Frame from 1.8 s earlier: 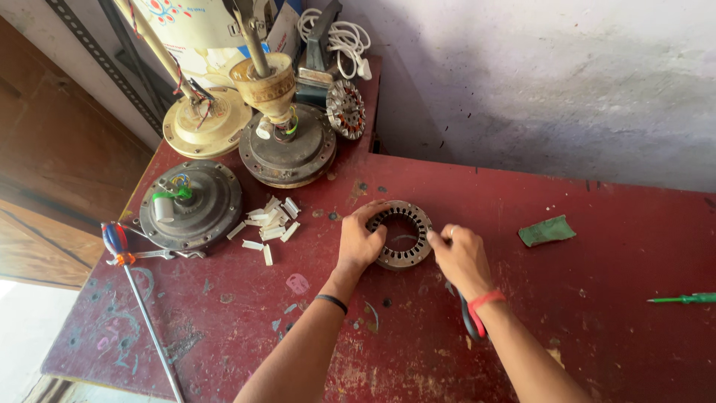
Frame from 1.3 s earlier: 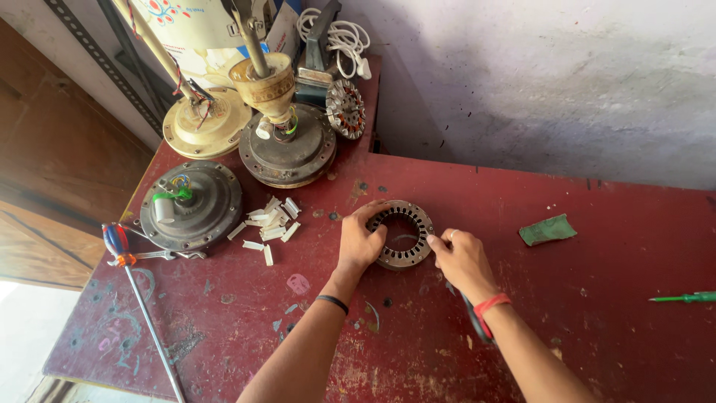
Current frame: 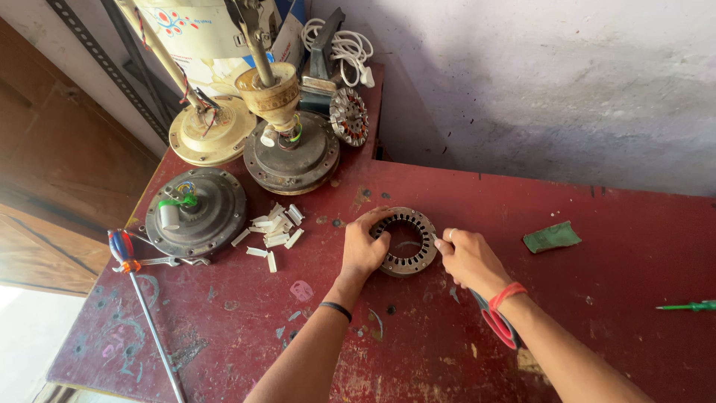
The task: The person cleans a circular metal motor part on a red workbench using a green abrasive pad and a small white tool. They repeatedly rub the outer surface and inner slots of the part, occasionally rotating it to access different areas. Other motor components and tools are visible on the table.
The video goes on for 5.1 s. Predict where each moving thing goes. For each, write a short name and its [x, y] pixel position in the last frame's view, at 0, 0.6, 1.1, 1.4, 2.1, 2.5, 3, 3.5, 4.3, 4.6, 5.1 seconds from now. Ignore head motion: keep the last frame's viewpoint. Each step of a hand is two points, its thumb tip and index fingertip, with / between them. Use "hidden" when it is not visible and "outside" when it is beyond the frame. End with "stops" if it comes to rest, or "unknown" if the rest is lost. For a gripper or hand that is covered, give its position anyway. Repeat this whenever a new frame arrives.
scissors with red and black handles: [479, 302] [494, 314] hidden hidden hidden hidden hidden [511, 311] stops
green abrasive pad: [550, 237] [550, 237] [550, 237] [550, 237] [550, 237] [550, 237] [550, 237] [550, 237] [448, 255] [448, 255] [450, 249]
right hand: [438, 243]/[440, 256] [435, 254]/[442, 264] [436, 256]/[445, 269] [434, 260]/[445, 274] [433, 268]/[445, 282] [439, 262]/[447, 276] [445, 255]/[453, 267] [511, 262]/[508, 250] [418, 267]/[427, 244] [397, 269]/[429, 240] [399, 268]/[427, 242]

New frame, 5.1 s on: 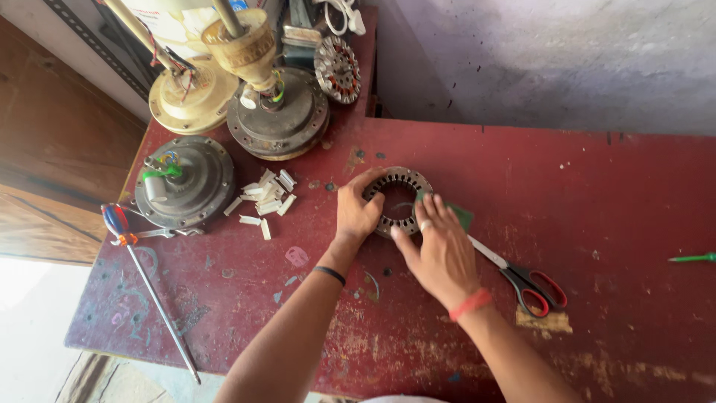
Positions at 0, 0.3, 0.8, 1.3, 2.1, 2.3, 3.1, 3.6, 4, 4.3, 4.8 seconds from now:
green abrasive pad: [446, 212] [445, 223] [443, 219] [441, 227] [444, 214] [440, 230] [444, 221] [444, 231] [451, 210] [451, 209] [449, 220]
right hand: [394, 234]/[424, 206] [391, 236]/[425, 206] [384, 241]/[425, 211] [386, 241]/[422, 213] [386, 241]/[426, 212] [384, 241]/[423, 211] [384, 247]/[427, 218] [382, 242]/[427, 210] [386, 241]/[430, 212] [390, 236]/[432, 208] [385, 242]/[431, 204]

